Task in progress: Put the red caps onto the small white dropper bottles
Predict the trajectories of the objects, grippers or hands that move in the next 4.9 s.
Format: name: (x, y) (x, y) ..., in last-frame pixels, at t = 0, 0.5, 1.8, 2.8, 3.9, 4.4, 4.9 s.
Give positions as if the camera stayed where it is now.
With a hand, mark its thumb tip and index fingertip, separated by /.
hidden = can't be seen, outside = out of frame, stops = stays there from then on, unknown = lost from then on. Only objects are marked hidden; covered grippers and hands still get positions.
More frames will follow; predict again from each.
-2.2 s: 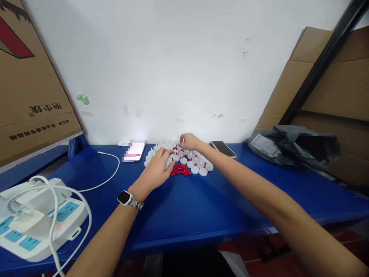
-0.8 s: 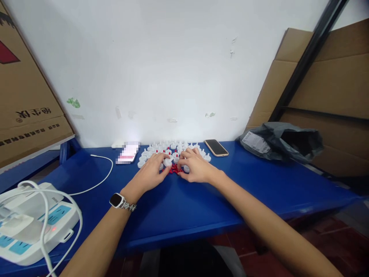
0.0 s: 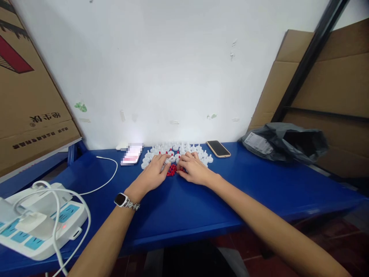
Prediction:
white dropper top: (168, 161) (175, 162) (176, 146) hidden hidden hidden hidden
white dropper top: hidden hidden hidden (177, 146) (172, 165) (176, 163) (178, 162)
small red cap: hidden (179, 156) (178, 142) hidden hidden hidden hidden
left hand: (170, 163)/(172, 158) (177, 165)/(180, 160) (171, 162)/(171, 156) (171, 162)/(171, 159) (176, 166)/(177, 165) (179, 167)/(180, 162) (179, 166)/(183, 161)
right hand: (178, 170)/(180, 171) (178, 156)/(181, 157) (179, 143)/(177, 144) (179, 141)/(178, 141) (183, 174)/(185, 172) (183, 153)/(185, 157) (182, 157)/(186, 165)

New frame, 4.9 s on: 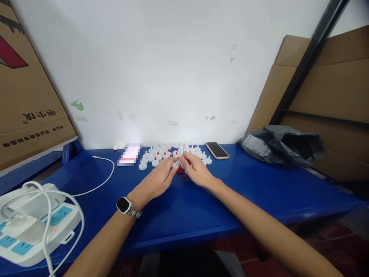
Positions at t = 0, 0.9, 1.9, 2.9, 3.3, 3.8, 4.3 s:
white dropper top: (176, 163) (177, 145) hidden hidden hidden hidden hidden
white dropper top: hidden hidden (167, 146) (171, 165) (171, 164) (167, 163) (167, 164)
small red cap: (179, 158) (178, 139) hidden hidden hidden hidden hidden
left hand: (177, 167)/(181, 162) (170, 165)/(169, 164) (165, 163)/(165, 163) (174, 167)/(176, 164) (173, 167)/(175, 164) (170, 165)/(171, 162) (170, 166)/(171, 163)
right hand: (180, 158)/(184, 166) (179, 138)/(178, 141) (168, 140)/(169, 142) (183, 176)/(185, 173) (180, 175)/(181, 172) (180, 177)/(183, 175) (177, 183)/(177, 180)

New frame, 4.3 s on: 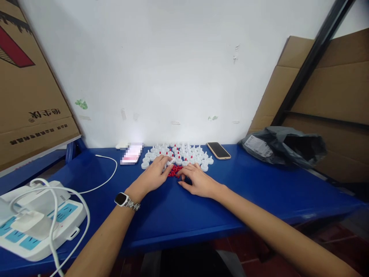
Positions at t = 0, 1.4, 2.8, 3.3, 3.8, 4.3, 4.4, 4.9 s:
white dropper top: (170, 163) (174, 161) (170, 147) (170, 147) hidden hidden hidden hidden
white dropper top: hidden hidden hidden hidden (166, 149) (166, 153) (168, 161) (171, 164)
small red cap: (179, 182) (178, 155) (171, 141) (171, 140) hidden hidden hidden hidden
left hand: (173, 165)/(174, 162) (175, 165)/(178, 159) (166, 162)/(167, 163) (167, 162)/(166, 164) (165, 161)/(165, 164) (169, 161)/(166, 150) (172, 164)/(172, 157) (175, 167)/(175, 161)
right hand: (180, 182)/(179, 179) (179, 155)/(177, 157) (172, 142)/(170, 144) (172, 143)/(170, 143) (165, 145)/(168, 145) (167, 148)/(169, 153) (172, 155)/(173, 161) (182, 172)/(184, 171)

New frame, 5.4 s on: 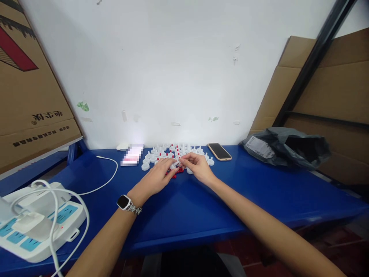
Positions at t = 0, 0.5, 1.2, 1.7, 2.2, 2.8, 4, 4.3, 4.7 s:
white dropper top: (174, 165) (175, 165) (166, 149) (166, 145) hidden hidden hidden hidden hidden
white dropper top: hidden hidden hidden hidden (167, 143) (168, 164) (173, 168) (174, 164) (175, 164)
small red cap: (180, 160) (178, 160) (167, 143) (168, 140) hidden hidden hidden hidden hidden
left hand: (178, 169)/(181, 165) (179, 169)/(182, 163) (163, 163)/(162, 165) (163, 164)/(164, 164) (163, 162)/(163, 159) (172, 167)/(174, 161) (177, 172)/(180, 165) (178, 170)/(177, 154) (179, 169)/(178, 152)
right hand: (180, 160)/(181, 161) (179, 161)/(184, 163) (168, 146)/(166, 146) (167, 141)/(168, 142) (168, 138)/(168, 140) (179, 168)/(179, 167) (180, 166)/(177, 165) (177, 161)/(176, 162) (178, 156)/(178, 158)

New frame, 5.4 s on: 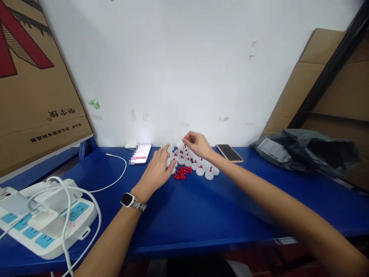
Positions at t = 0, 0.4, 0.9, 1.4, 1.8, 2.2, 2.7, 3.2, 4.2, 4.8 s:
white dropper top: hidden hidden (171, 148) (178, 157) (179, 165) (181, 166) (183, 164) (187, 165) (173, 147) hidden
small red cap: (184, 141) (176, 138) hidden hidden hidden hidden hidden hidden hidden hidden
small red cap: hidden hidden hidden hidden hidden hidden (190, 157) (192, 160) (174, 141) hidden
left hand: (176, 161)/(172, 146) (172, 165)/(172, 163) (171, 163)/(172, 162) (181, 164)/(179, 153) (182, 169)/(182, 163) (184, 169)/(185, 163) (185, 169)/(186, 163) (188, 169)/(192, 162) (172, 169)/(168, 173) (172, 175)/(168, 171)
right hand: (184, 141)/(184, 143) (177, 142)/(175, 142) (171, 145)/(171, 144) (183, 153)/(184, 155) (192, 173)/(193, 169) (189, 173)/(193, 172) (192, 159)/(190, 158) (192, 160)/(196, 162) (175, 145)/(173, 145) (172, 145)/(173, 144)

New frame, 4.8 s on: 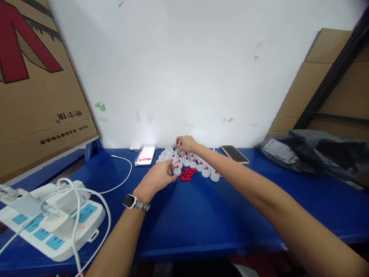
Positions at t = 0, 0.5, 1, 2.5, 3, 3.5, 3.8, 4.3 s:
white dropper top: (178, 149) (179, 151) (184, 164) (195, 169) (176, 148) (177, 152) hidden hidden
white dropper top: hidden hidden hidden hidden hidden hidden (171, 151) (178, 159)
small red cap: hidden hidden hidden (197, 161) (179, 142) (179, 146) hidden hidden
left hand: (177, 176)/(174, 172) (180, 161)/(179, 151) (188, 168)/(185, 166) (200, 173)/(198, 172) (173, 168)/(170, 172) (175, 169)/(172, 173) (174, 168)/(171, 173) (183, 163)/(180, 154)
right hand: (176, 146)/(177, 145) (181, 146)/(183, 149) (193, 181)/(193, 179) (197, 161)/(203, 165) (179, 144)/(179, 145) (179, 152)/(179, 152) (171, 149)/(173, 147) (181, 153)/(184, 158)

